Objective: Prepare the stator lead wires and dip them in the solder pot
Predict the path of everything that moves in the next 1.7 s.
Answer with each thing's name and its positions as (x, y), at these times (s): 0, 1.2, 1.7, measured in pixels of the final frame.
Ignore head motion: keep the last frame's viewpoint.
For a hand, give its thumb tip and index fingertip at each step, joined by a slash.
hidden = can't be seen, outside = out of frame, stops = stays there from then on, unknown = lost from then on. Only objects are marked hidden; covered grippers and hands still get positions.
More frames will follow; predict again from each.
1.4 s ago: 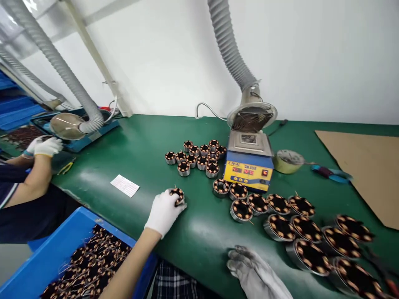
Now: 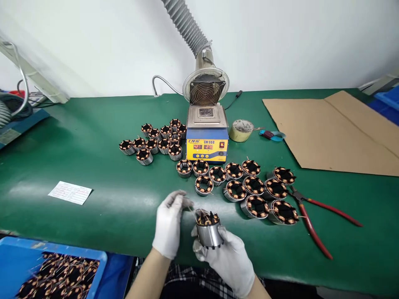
copper-wound stator: (209, 229) (202, 233) (194, 233)
left hand: (183, 195)/(186, 194) (181, 203)/(184, 192) (187, 211)/(185, 199)
right hand: (218, 226)/(201, 220) (191, 244)/(200, 212) (184, 239)/(193, 226)

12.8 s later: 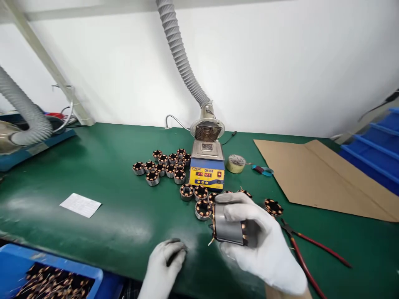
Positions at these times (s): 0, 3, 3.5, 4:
copper-wound stator: (152, 178) (152, 178) (152, 178) (174, 220)

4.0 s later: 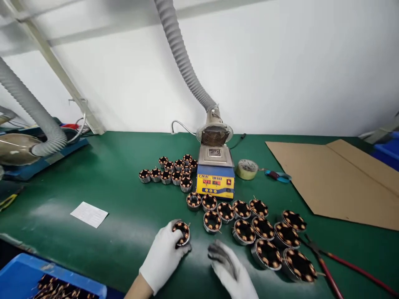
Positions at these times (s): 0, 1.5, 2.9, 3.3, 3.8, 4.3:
copper-wound stator: (181, 233) (214, 274) (215, 281) (205, 278) stops
left hand: (185, 246)/(186, 243) (205, 267)/(206, 245) (191, 235)/(192, 238) (187, 229)/(190, 232) (203, 250)/(199, 248) (194, 232)/(196, 231)
right hand: (211, 258)/(211, 242) (223, 263)/(205, 260) (205, 289)/(206, 255) (193, 272)/(203, 259) (192, 279)/(204, 262) (192, 278)/(204, 263)

